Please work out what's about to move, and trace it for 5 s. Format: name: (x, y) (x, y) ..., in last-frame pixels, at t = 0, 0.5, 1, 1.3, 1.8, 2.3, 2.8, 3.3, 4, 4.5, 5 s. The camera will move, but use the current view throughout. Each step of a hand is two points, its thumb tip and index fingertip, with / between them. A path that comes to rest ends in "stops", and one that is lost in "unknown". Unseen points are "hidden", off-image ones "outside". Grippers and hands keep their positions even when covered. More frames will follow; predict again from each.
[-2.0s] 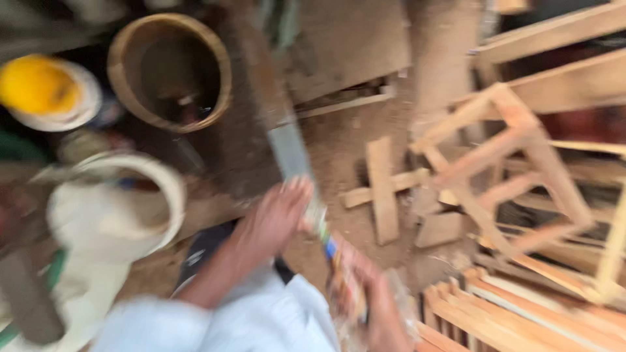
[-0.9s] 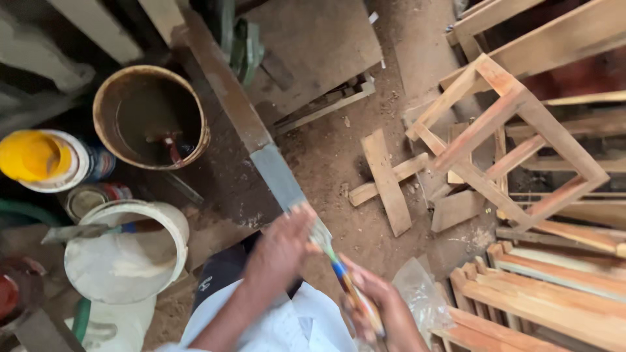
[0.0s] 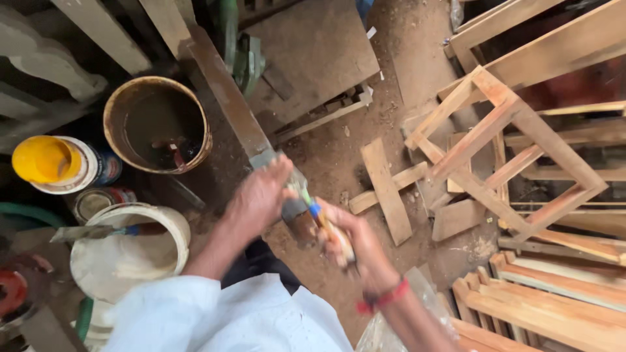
wide chisel with wooden handle and blue collar: (308, 200) (295, 201) (154, 179) (118, 152) (17, 268) outside outside hidden hidden outside hidden
left hand: (287, 205)/(292, 191) (285, 195)/(280, 165) unknown
right hand: (336, 221)/(317, 208) (320, 210)/(305, 199) (207, 199)/(187, 171) (216, 173)/(209, 162) (286, 160)/(284, 165) (124, 164)/(110, 157) unknown

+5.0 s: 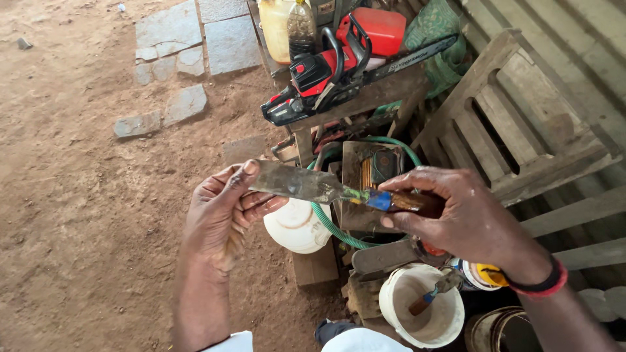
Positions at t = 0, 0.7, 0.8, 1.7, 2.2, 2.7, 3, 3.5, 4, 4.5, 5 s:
wide chisel with wooden handle and blue collar: (356, 196) (363, 197) (361, 200) (363, 204) (423, 278) (400, 249) (381, 232) (386, 243) (534, 303) outside outside
left hand: (247, 169)/(254, 168) (233, 192)/(246, 186) (236, 195)/(248, 188) (235, 212)/(246, 203) (230, 294)/(228, 286) (257, 244)/(277, 237) (259, 218)/(274, 214) (267, 217)/(280, 214) (456, 212)/(455, 217) outside outside
right hand: (392, 221)/(382, 194) (398, 217)/(386, 184) (397, 218)/(384, 184) (401, 225)/(383, 189) (445, 270)/(430, 226) (447, 265)/(431, 225) (423, 252)/(410, 218) (428, 262)/(413, 229) (545, 340)/(550, 307) outside outside

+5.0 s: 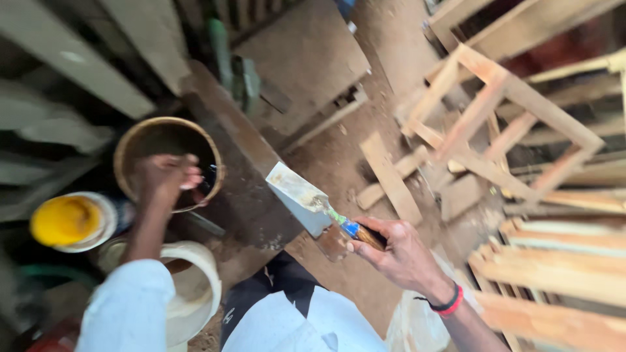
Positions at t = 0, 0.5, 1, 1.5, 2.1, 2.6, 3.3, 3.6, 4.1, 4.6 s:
wide chisel with wooden handle and blue collar: (335, 217) (359, 234) (339, 244) (335, 250) (334, 245) (344, 242) (364, 211) (299, 228) (324, 243) (330, 246)
left hand: (192, 157)/(194, 161) (202, 139)/(200, 139) (321, 246)/(303, 213) (321, 244)/(301, 212) (332, 215)/(344, 157) (361, 246)/(320, 142) (364, 241)/(349, 173) (374, 258)/(351, 160) (311, 245)/(293, 214) (315, 242)/(296, 212)
right hand: (352, 247)/(350, 227) (376, 262)/(373, 241) (364, 273)/(347, 252) (363, 266)/(342, 247) (361, 260)/(341, 245) (368, 257)/(346, 241) (354, 241)/(334, 225) (352, 241)/(332, 226) (353, 255)/(334, 239) (361, 261)/(344, 247)

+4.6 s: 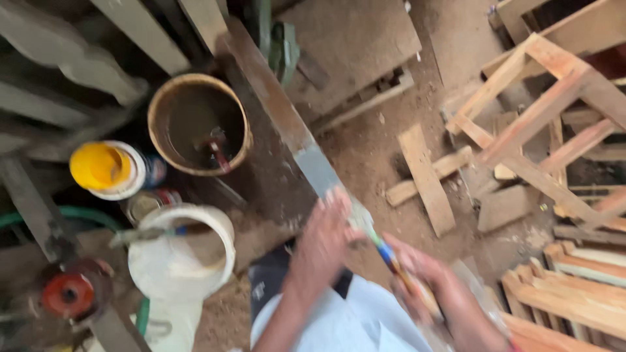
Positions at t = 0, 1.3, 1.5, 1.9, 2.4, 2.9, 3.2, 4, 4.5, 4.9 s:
wide chisel with wooden handle and blue collar: (377, 241) (359, 187) (364, 223) (361, 190) (368, 194) (373, 199) (399, 262) (363, 202) (359, 197) (365, 202)
left hand: (361, 234)/(345, 200) (336, 189)/(331, 157) (344, 217)/(345, 204) (340, 182)/(330, 155) (349, 191)/(344, 169) (356, 192)/(343, 163) (375, 241)/(358, 206) (345, 204)/(341, 181) (339, 194)/(329, 165) (345, 203)/(338, 175)
right hand: (410, 262)/(389, 244) (392, 210)/(373, 201) (395, 236)/(378, 228) (389, 209)/(371, 197) (399, 213)/(379, 201) (401, 214)/(383, 205) (420, 269)/(400, 255) (396, 229)/(377, 214) (391, 219)/(374, 207) (397, 223)/(377, 209)

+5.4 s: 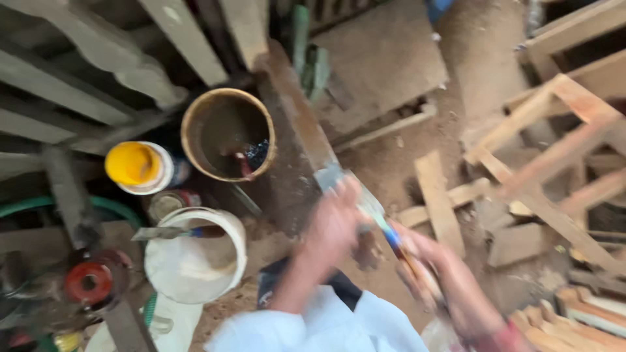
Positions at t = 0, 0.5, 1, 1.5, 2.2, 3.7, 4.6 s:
wide chisel with wooden handle and blue collar: (384, 226) (396, 240) (406, 262) (414, 284) (389, 226) (387, 220) (399, 292)
left hand: (363, 221)/(355, 195) (363, 239)/(366, 215) (378, 247)/(377, 220) (386, 263)/(380, 232) (366, 215)/(362, 185) (369, 223)/(359, 193) (376, 270)/(364, 240)
right hand: (412, 250)/(392, 235) (419, 256)/(399, 242) (425, 265)/(404, 248) (443, 284)/(415, 267) (415, 244)/(396, 227) (415, 246)/(395, 230) (410, 287)/(397, 272)

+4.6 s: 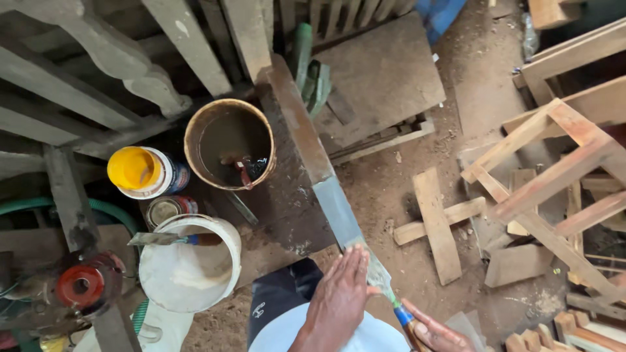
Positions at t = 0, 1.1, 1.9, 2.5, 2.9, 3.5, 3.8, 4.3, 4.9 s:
wide chisel with wooden handle and blue collar: (394, 302) (386, 299) (357, 246) (362, 268) (353, 231) (352, 230) (371, 274) (386, 298) (393, 299)
left hand: (373, 280)/(360, 249) (360, 274)/(355, 246) (338, 243)/(339, 230) (344, 252)/(334, 221) (336, 223)/(331, 195) (332, 228)/(328, 203) (352, 257)/(346, 226) (355, 273)/(356, 239) (363, 271)/(364, 245)
right hand: (405, 297)/(393, 282) (397, 280)/(375, 266) (384, 278)/(365, 258) (385, 290)/(364, 269) (378, 252)/(363, 236) (376, 259)/(361, 242) (389, 276)/(370, 257) (404, 307)/(384, 286) (416, 316)/(396, 293)

